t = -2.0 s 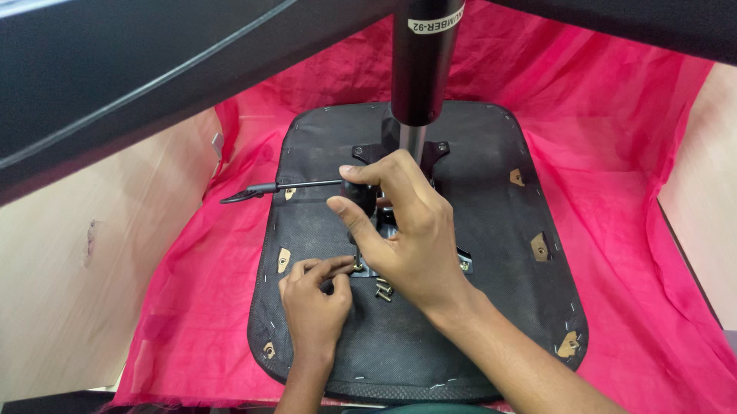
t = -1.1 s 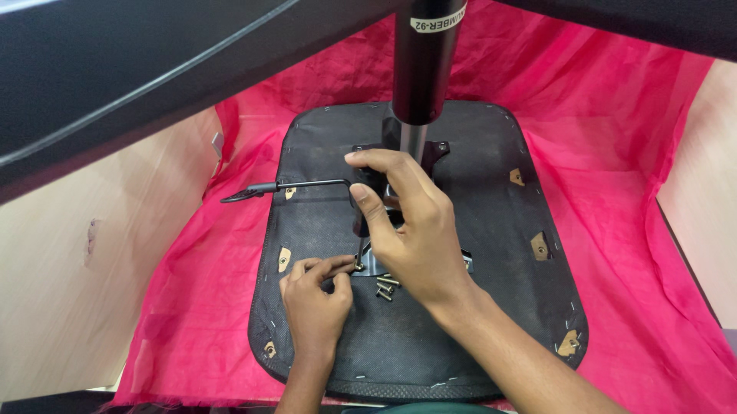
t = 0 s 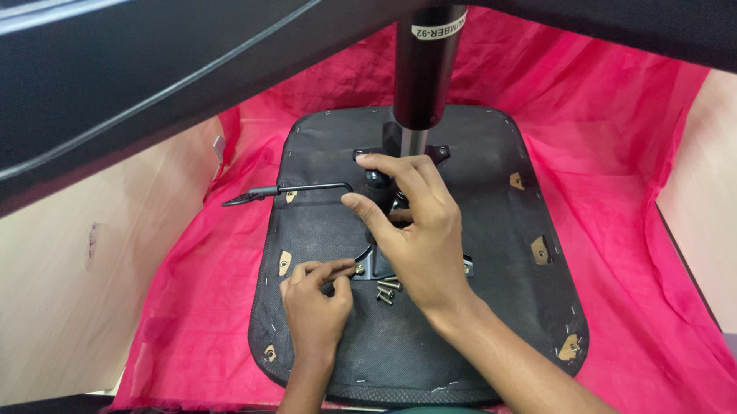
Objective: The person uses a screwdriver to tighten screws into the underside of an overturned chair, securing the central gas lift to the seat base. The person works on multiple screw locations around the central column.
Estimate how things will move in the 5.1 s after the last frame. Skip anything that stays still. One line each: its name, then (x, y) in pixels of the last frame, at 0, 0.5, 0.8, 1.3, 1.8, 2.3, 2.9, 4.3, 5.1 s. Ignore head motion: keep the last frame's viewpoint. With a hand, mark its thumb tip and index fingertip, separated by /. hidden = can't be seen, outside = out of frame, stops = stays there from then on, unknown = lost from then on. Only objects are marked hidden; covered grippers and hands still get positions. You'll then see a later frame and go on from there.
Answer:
black-handled screwdriver: (378, 198) (377, 198) (373, 201) (346, 204) (347, 203) (357, 210) (359, 212) (353, 215) (347, 212)
left hand: (341, 273)/(350, 261) (345, 273)/(352, 262) (354, 271)/(354, 262) (360, 273)/(352, 263) stops
right hand: (345, 198)/(359, 159) (347, 196)/(361, 158) (343, 204)/(357, 165) (329, 208)/(325, 165) (327, 212)/(323, 168) (315, 218)/(342, 181) (318, 216)/(341, 181) (315, 218)/(339, 187) (313, 218)/(334, 184)

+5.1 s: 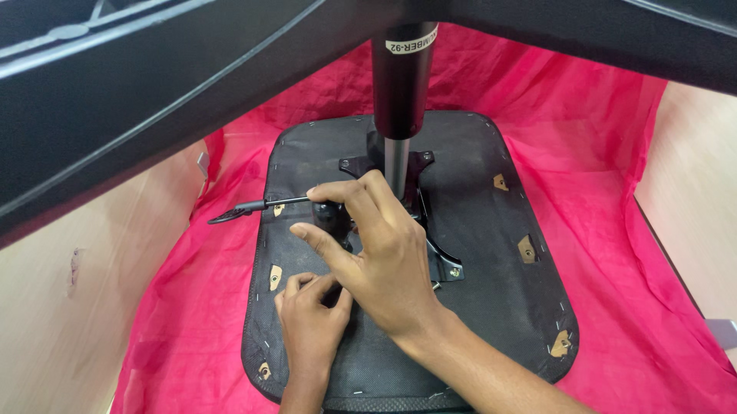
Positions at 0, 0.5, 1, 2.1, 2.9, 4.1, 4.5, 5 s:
black-handled screwdriver: (333, 223) (323, 228) (320, 224) (325, 221) (322, 226) (318, 227) (318, 226) (312, 226)
right hand: (299, 231)/(319, 196) (297, 234)/(298, 197) (303, 230)/(296, 191) (303, 222)/(298, 192) (291, 234)/(300, 204) (287, 239)/(301, 202) (291, 232)/(296, 205) (287, 232)/(283, 200)

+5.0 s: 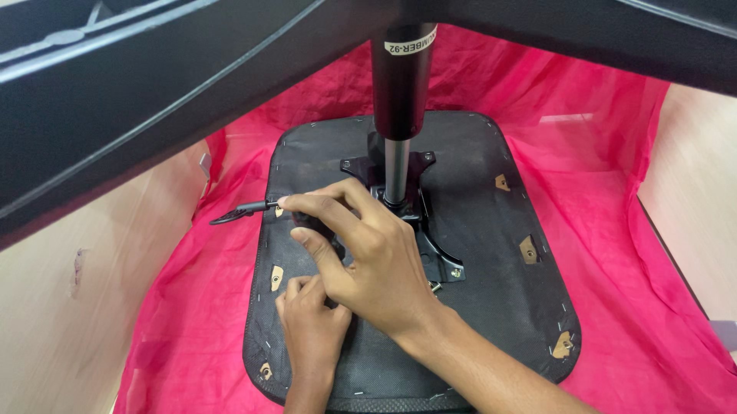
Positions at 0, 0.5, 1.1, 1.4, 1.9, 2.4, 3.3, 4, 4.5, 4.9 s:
black-handled screwdriver: (314, 228) (322, 223) (326, 228) (328, 219) (321, 221) (328, 220) (327, 228) (327, 222) (322, 222) (320, 220)
right hand: (290, 233)/(285, 202) (298, 223)/(294, 186) (298, 232)/(306, 205) (311, 219)/(306, 187) (296, 229)/(302, 190) (301, 222)/(317, 190) (293, 238)/(311, 206) (309, 220)/(304, 195) (294, 229)/(304, 196) (296, 230)/(302, 195)

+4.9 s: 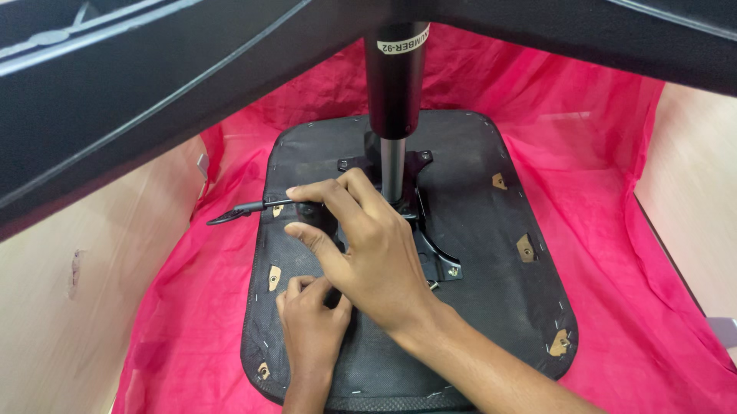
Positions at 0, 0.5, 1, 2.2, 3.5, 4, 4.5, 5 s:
black-handled screwdriver: (317, 221) (312, 228) (315, 224) (312, 223) (323, 229) (330, 228) (322, 228) (330, 224)
right hand: (293, 231)/(299, 196) (294, 236)/(292, 201) (298, 226)/(292, 200) (295, 233)/(285, 194) (288, 230)/(306, 204) (296, 238)/(318, 202) (297, 238)/(308, 205) (296, 233)/(316, 196)

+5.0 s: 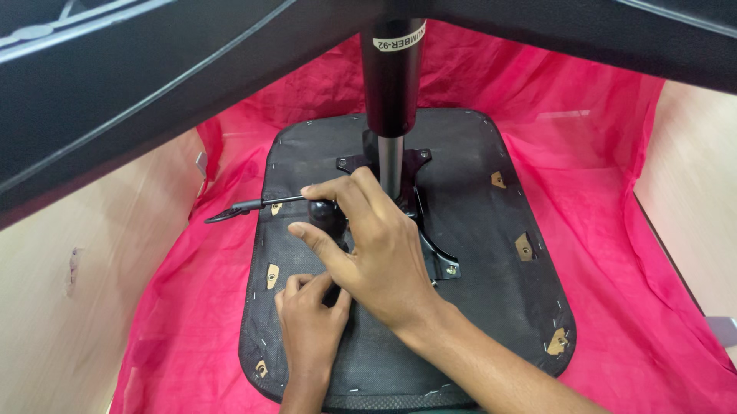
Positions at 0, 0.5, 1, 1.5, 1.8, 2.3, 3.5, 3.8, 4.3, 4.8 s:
black-handled screwdriver: (328, 222) (314, 229) (327, 220) (321, 214) (325, 223) (318, 233) (323, 224) (318, 231) (312, 237) (304, 232)
right hand: (295, 230)/(315, 193) (289, 235)/(290, 205) (307, 219)/(309, 192) (306, 221)/(300, 182) (297, 230)/(315, 195) (288, 237)/(296, 212) (295, 235)/(311, 203) (286, 236)/(301, 204) (289, 238)/(279, 215) (301, 241)/(279, 210)

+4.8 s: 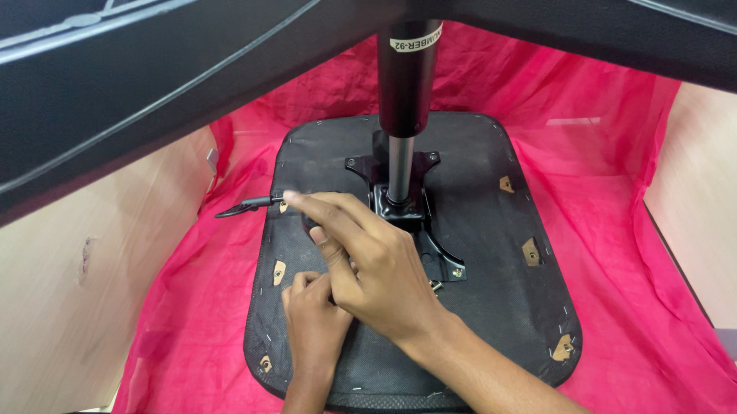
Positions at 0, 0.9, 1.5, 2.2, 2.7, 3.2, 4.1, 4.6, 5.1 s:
black-handled screwdriver: (318, 228) (329, 226) (333, 227) (335, 222) (333, 218) (340, 225) (333, 228) stops
right hand: (315, 236)/(294, 205) (302, 237)/(315, 202) (303, 227)/(323, 203) (311, 221)/(319, 196) (313, 216)/(320, 196) (311, 227)/(330, 203) (312, 233)/(318, 209) (308, 228)/(319, 196) (308, 230)/(310, 198)

